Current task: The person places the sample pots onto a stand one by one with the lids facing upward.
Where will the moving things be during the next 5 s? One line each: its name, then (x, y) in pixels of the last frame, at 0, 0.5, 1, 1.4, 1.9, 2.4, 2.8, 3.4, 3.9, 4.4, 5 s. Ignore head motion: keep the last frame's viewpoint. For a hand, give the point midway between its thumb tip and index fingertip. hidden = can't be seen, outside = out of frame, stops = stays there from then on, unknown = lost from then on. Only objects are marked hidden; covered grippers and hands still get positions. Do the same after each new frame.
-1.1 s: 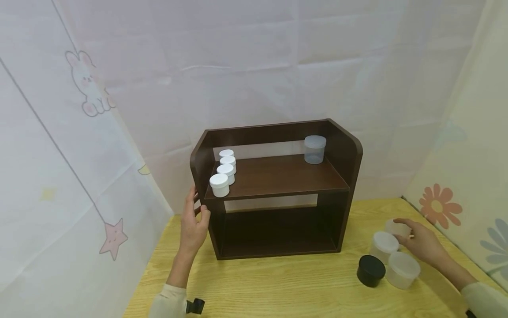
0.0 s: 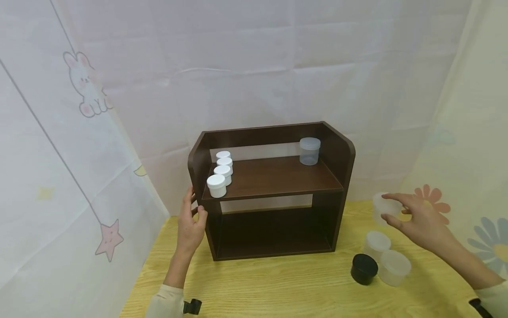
translucent plastic sample pot: (387, 208) (377, 202) (352, 183) (316, 170) (309, 160) stops
right hand: (389, 208) (381, 198) (360, 180) (323, 167) (315, 154) (318, 154) (318, 154) (322, 164) (354, 203) (370, 242) (364, 267)

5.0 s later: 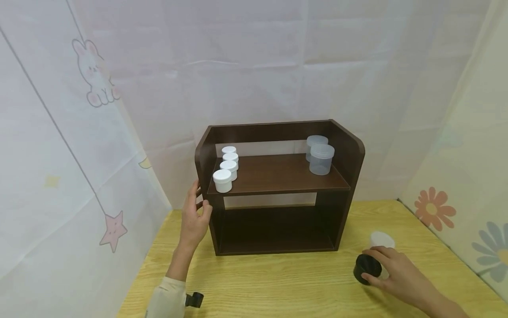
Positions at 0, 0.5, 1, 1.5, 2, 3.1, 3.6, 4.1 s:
black sample pot: (367, 269) (367, 269) (366, 261) (364, 229) (345, 191) (329, 174) stops
right hand: (368, 268) (370, 272) (370, 262) (368, 230) (348, 192) (334, 170) (333, 171) (351, 179)

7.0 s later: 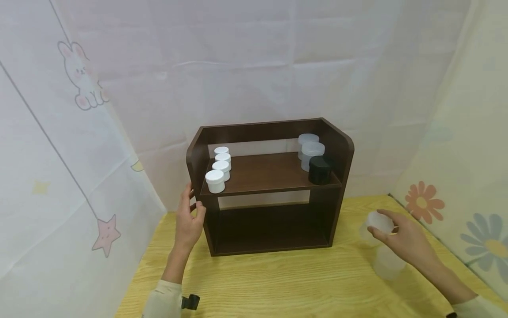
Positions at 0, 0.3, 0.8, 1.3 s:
translucent sample pot with whitish lid: (376, 228) (376, 216) (356, 190) (299, 154)
right hand: (379, 221) (380, 211) (361, 184) (308, 147)

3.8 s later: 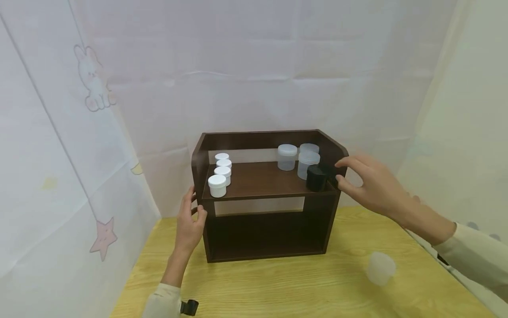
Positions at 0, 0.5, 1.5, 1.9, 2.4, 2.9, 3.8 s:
translucent plastic sample pot: (380, 269) (380, 269) (378, 267) (379, 265) (375, 248) (361, 223) (295, 181)

